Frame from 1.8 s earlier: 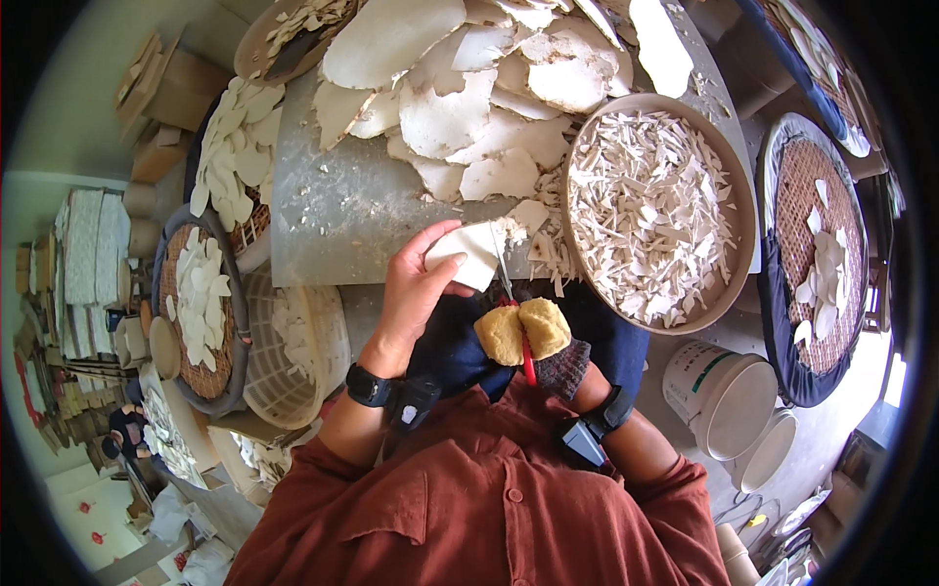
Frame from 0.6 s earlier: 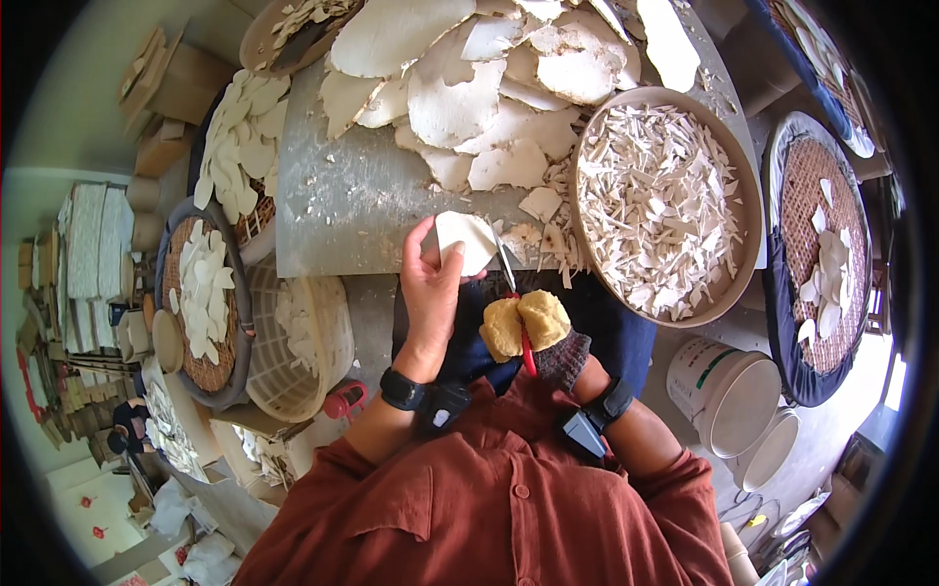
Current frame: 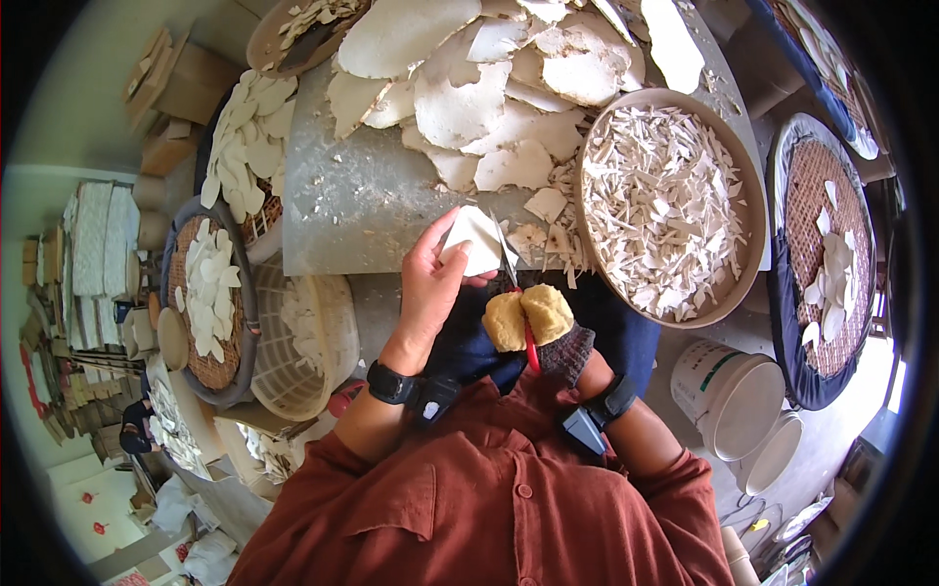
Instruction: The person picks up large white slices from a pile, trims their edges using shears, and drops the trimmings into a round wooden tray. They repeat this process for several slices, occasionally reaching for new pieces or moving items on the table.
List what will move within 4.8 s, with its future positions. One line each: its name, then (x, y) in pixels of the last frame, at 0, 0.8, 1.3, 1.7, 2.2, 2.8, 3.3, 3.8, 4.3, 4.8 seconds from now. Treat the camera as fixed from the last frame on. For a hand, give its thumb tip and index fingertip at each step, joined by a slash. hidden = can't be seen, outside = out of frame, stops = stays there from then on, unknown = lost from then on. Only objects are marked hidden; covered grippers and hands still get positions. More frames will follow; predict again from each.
red shears with yellow padded handles: (519, 297) (528, 309) (535, 301) (532, 303) (534, 325) (571, 276) (511, 283) (586, 321) (570, 312) (512, 310)
angular white slice: (474, 240) (477, 263) (476, 251) (471, 250) (753, 291) hidden hidden hidden hidden hidden
small squarish white piece: (546, 205) (546, 205) (546, 205) (546, 205) (546, 205) (546, 205) (546, 205) (546, 205) (511, 218) (463, 253)
left hand: (468, 243)/(461, 209) (475, 262)/(484, 233) (468, 255)/(451, 219) (462, 250)/(449, 225) (713, 315)/(753, 220) (563, 398)/(576, 387) (561, 382)/(577, 380) (520, 258)/(523, 257) (503, 216)/(493, 203) (463, 255)/(453, 233)
right hand: (508, 317)/(498, 309) (509, 339)/(501, 325) (526, 315)/(512, 313) (518, 331)/(506, 320) (526, 331)/(521, 337) (545, 308)/(553, 291) (500, 326)/(518, 272) (554, 378)/(561, 337) (591, 319)/(563, 312) (499, 327)/(488, 322)

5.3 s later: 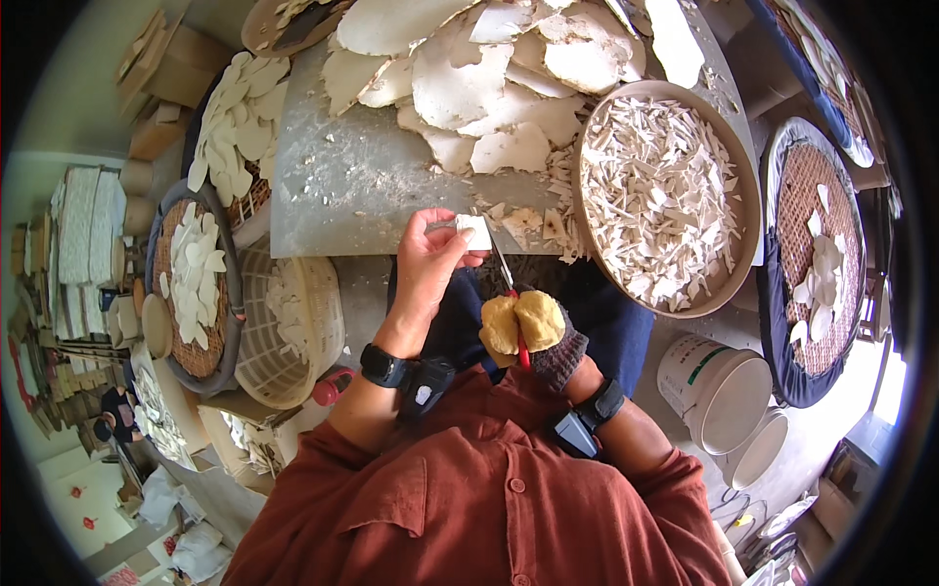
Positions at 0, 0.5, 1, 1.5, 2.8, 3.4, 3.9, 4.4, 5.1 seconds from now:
red shears with yellow padded handles: (515, 300) (520, 298) (519, 298) (503, 324) (537, 326) (551, 324) (531, 290) (523, 300) (543, 285)
small squarish white piece: (472, 233) (492, 228) (493, 246) (452, 266) hidden hidden hidden hidden hidden
medium ragged white slice: (511, 149) (511, 149) (511, 149) (511, 149) (511, 149) (494, 154) (480, 230) (482, 213) (508, 246)
left hand: (468, 231)/(464, 209) (483, 230)/(484, 215) (487, 243)/(491, 227) (447, 261)/(446, 246) (384, 52)/(388, 46) (474, 163)/(474, 152) (479, 234)/(470, 210) (480, 222)/(461, 179) (495, 251)/(497, 219)
right hand: (497, 325)/(488, 314) (504, 324)/(495, 314) (506, 332)/(494, 312) (496, 369)/(492, 340) (518, 353)/(515, 334) (532, 345)/(529, 325) (527, 309)/(508, 303) (510, 321)/(496, 309) (549, 298)/(532, 289)

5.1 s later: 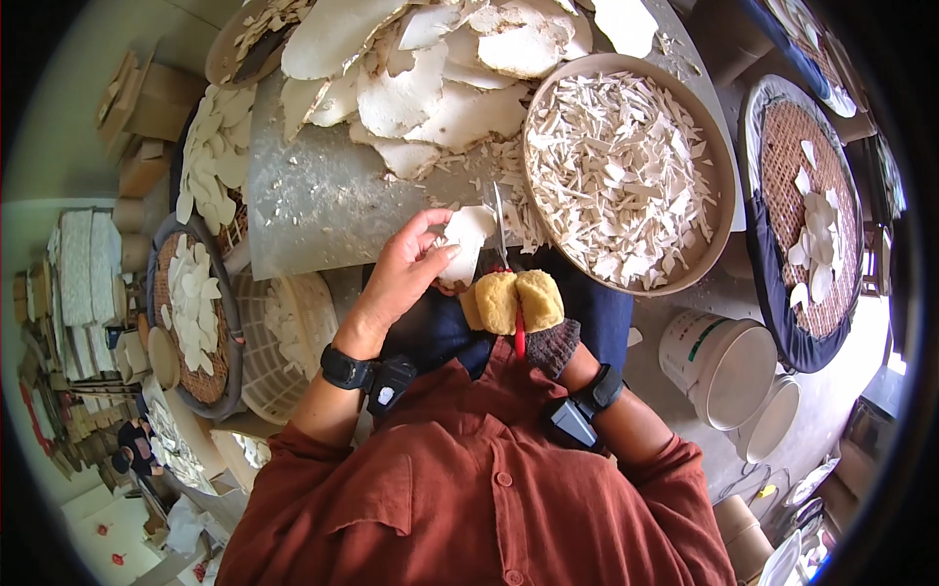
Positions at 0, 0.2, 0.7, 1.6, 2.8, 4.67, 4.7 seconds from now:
red shears with yellow padded handles: (508, 278) (508, 282) (499, 288) (499, 293) (491, 290) (495, 335) (495, 334)
medium ragged white slice: (465, 243) (455, 234) (434, 222) (455, 235) (438, 237) hidden hidden
left hand: (454, 250)/(454, 218) (447, 243)/(437, 209) (424, 222)/(406, 197) (449, 233)/(435, 198) (432, 233)/(431, 214) (435, 123)/(387, 74) (430, 125)/(388, 76)
right hand: (515, 291)/(496, 283) (504, 298)/(484, 292) (482, 335)/(468, 311) (478, 337)/(472, 315) (479, 310)/(467, 304) (486, 354)/(485, 335) (487, 354)/(486, 336)

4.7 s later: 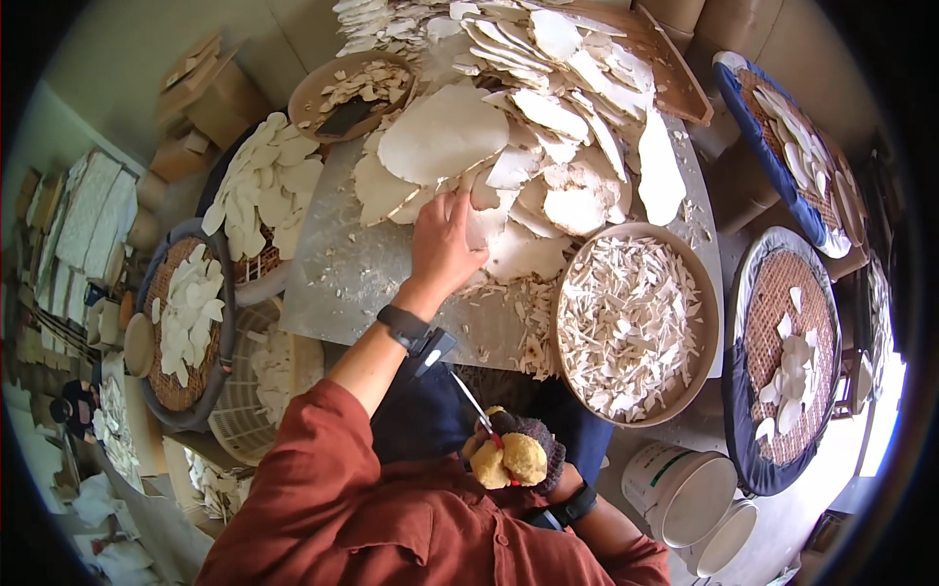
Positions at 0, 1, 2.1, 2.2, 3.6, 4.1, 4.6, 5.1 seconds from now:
red shears with yellow padded handles: (494, 438) (500, 436) (504, 440) (505, 439) (493, 418) (514, 402) (504, 400) (501, 404)
large notched white slice: (486, 218) (444, 256) (436, 275) (470, 286) (464, 300) stops
small white fragment: hidden hidden hidden hidden (471, 317) (475, 342) (484, 351) (486, 344)
left hand: (484, 249)/(464, 196) (396, 306)/(392, 298) (388, 323)/(390, 302) (395, 311)/(405, 292) (470, 327)/(472, 303) (473, 344)/(470, 325) (484, 354)/(483, 333) (481, 345)/(484, 324)
right hand: (484, 453)/(487, 438) (492, 451)/(491, 438) (491, 452)/(494, 442) (494, 452)/(495, 440) (504, 413)/(481, 412) (491, 437)/(481, 427) (498, 414)/(485, 403) (485, 432)/(480, 414)

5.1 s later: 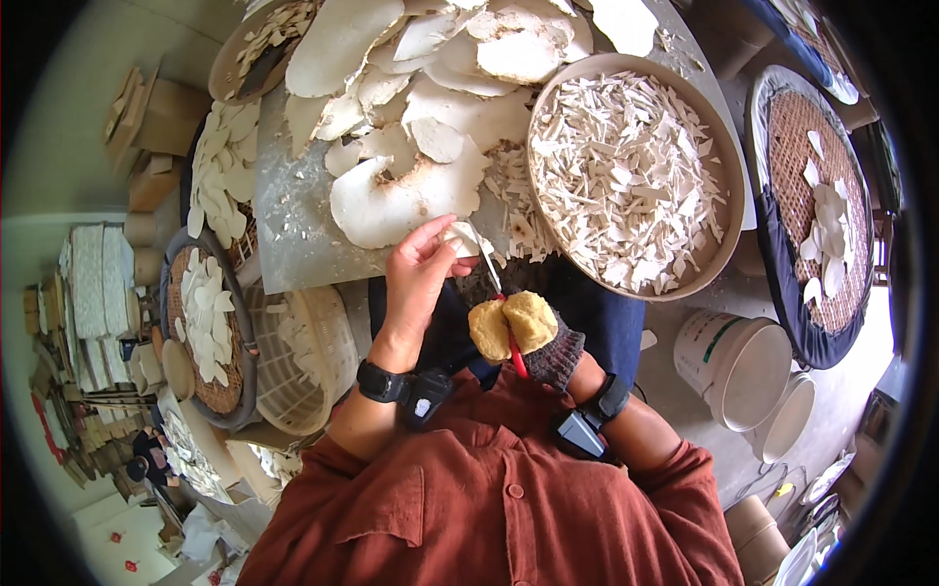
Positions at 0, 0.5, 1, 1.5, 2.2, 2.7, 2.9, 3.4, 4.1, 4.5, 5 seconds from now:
red shears with yellow padded handles: (505, 302) (506, 301) (508, 303) (500, 306) (476, 348) (521, 313) (510, 301) stops
small oval white slice: (437, 139) (437, 139) (437, 139) (437, 139) (437, 139) (394, 145) (410, 206) (448, 239) (457, 239) (460, 239) (461, 252)
left hand: (455, 241)/(454, 217) (462, 245)/(456, 218) (450, 238)/(449, 217) (438, 240)/(439, 232) (383, 186)/(378, 162) (394, 146)/(401, 145) (406, 209)/(409, 194) (447, 240)/(431, 215) (456, 239)/(447, 213) (456, 238)/(443, 213) (455, 251)/(444, 221)
right hand: (494, 339)/(485, 318) (496, 338)/(479, 316) (487, 336)/(480, 323) (488, 334)/(480, 322) (481, 390)/(471, 359) (521, 314)/(506, 309) (518, 311)/(489, 311) (486, 336)/(473, 313) (496, 327)/(480, 308) (493, 324)/(481, 314) (493, 337)/(477, 317)

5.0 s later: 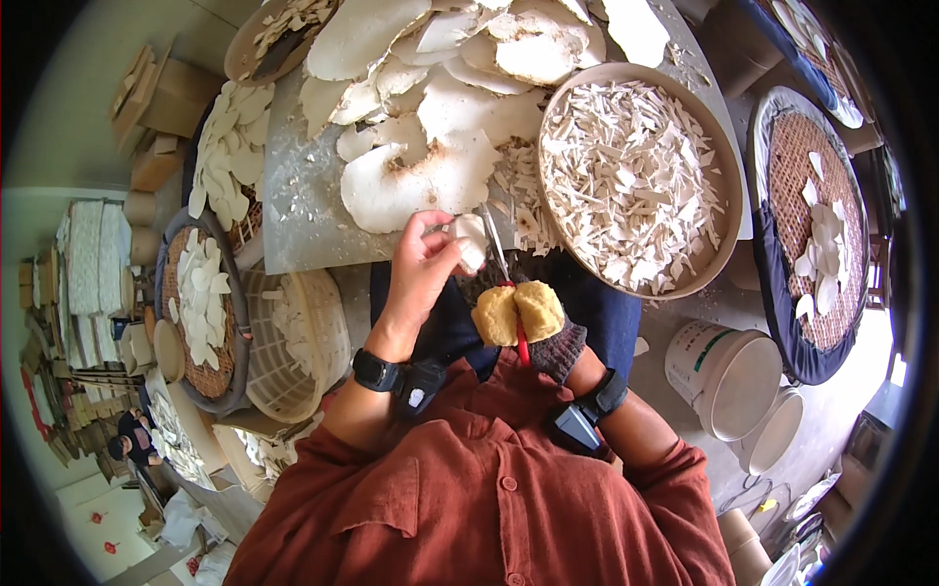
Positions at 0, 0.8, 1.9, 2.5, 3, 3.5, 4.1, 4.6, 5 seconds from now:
red shears with yellow padded handles: (511, 290) (514, 291) (507, 300) (506, 313) (517, 323) (533, 324) (532, 321) (562, 292) (558, 300)
large notched white slice: (417, 180) (417, 180) (417, 180) (417, 180) (417, 180) (400, 154) (431, 170) (427, 198) (424, 236)
small oval white slice: (469, 242) (472, 242) (451, 233) (278, 293) hidden hidden hidden hidden hidden
left hand: (464, 241)/(454, 211) (467, 243)/(467, 223) (446, 231)/(435, 214) (273, 292)/(271, 279) (346, 194)/(347, 191) (356, 245)/(327, 203) (378, 247)/(376, 226) (339, 218)/(337, 183) (339, 255)/(352, 243)
right hand: (494, 328)/(480, 307) (499, 328)/(485, 307) (489, 349)/(476, 325) (503, 344)/(492, 334) (514, 364)/(505, 335) (532, 350)/(521, 327) (539, 341)/(524, 325) (546, 333)/(538, 300) (543, 331)/(535, 313)

